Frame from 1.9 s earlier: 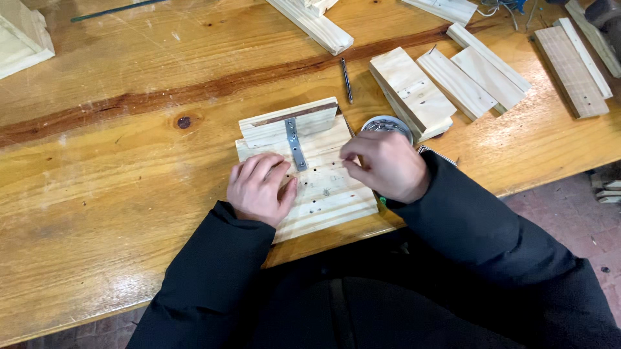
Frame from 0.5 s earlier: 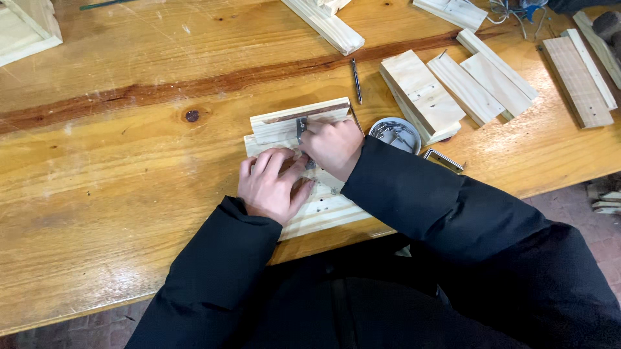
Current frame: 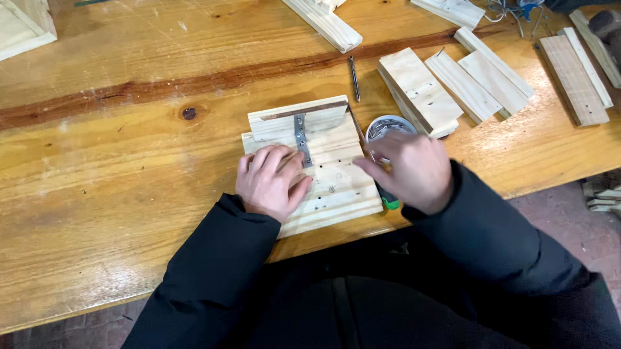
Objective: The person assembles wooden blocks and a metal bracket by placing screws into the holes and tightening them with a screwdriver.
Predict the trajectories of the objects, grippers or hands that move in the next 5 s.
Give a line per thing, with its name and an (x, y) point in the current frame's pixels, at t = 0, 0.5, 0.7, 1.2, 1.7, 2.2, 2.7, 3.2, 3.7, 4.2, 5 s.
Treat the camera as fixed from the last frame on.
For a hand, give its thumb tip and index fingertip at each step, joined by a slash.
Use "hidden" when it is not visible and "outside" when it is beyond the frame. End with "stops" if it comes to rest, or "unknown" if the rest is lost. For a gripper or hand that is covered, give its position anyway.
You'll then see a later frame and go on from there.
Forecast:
screwdriver with black and green handle: (374, 161) (376, 170) (377, 170) (398, 151) (399, 131) (349, 94) (341, 93) (319, 82) (313, 79) (312, 79) (317, 85)
left hand: (308, 178)/(302, 158) (321, 181)/(305, 152) (323, 185)/(308, 155) (320, 183)/(303, 152) stops
right hand: (356, 162)/(368, 156) (377, 195)/(386, 173) (379, 194)/(388, 171) (405, 171)/(414, 155) (427, 143)/(469, 107) (376, 80)/(391, 27) (370, 78)/(373, 24) (310, 61)/(336, 15) (309, 60)/(331, 9) (306, 61)/(332, 12) (307, 67)/(339, 24)

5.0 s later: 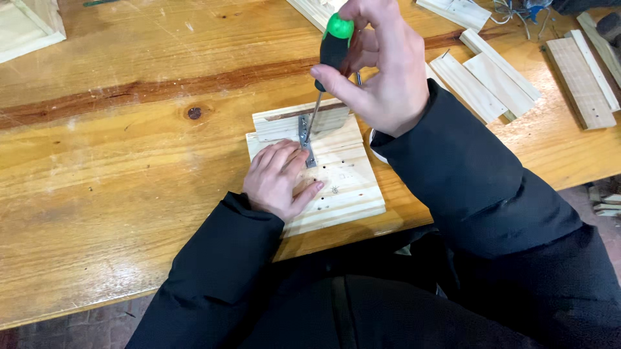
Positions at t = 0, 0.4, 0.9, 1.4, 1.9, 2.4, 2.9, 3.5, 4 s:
screwdriver with black and green handle: (322, 84) (323, 86) (322, 90) (323, 92) (321, 94) (318, 92) (320, 91) (315, 88) (338, 92)
left hand: (321, 182)/(307, 153) (320, 182)/(306, 154) (314, 178)/(303, 156) (314, 179)/(305, 151) (313, 177)/(304, 154) (313, 177)/(304, 155) (312, 177)/(304, 155) (322, 188)/(306, 155) (327, 237)/(309, 158)
right hand: (313, 66)/(345, 24) (313, 65)/(351, 27) (316, 70)/(342, 33) (331, 82)/(345, 36) (324, 89)/(339, 44) (327, 81)/(338, 36) (307, 78)/(337, 32) (317, 78)/(330, 25) (341, 79)/(373, 32)

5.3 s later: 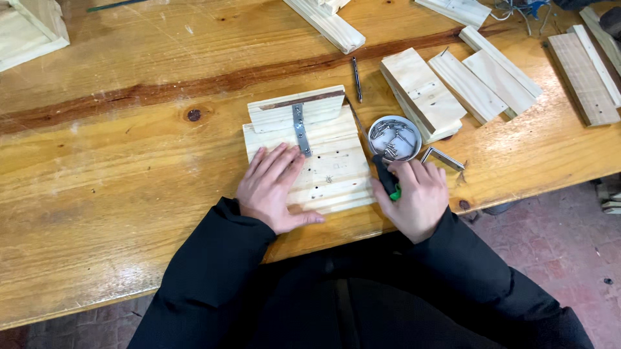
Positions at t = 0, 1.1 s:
wooden assembly with metal bracket: (310, 156) (301, 135)
left hand: (326, 222)/(302, 158) (332, 154)/(315, 151)
right hand: (377, 179)/(393, 172) (380, 133)/(384, 154)

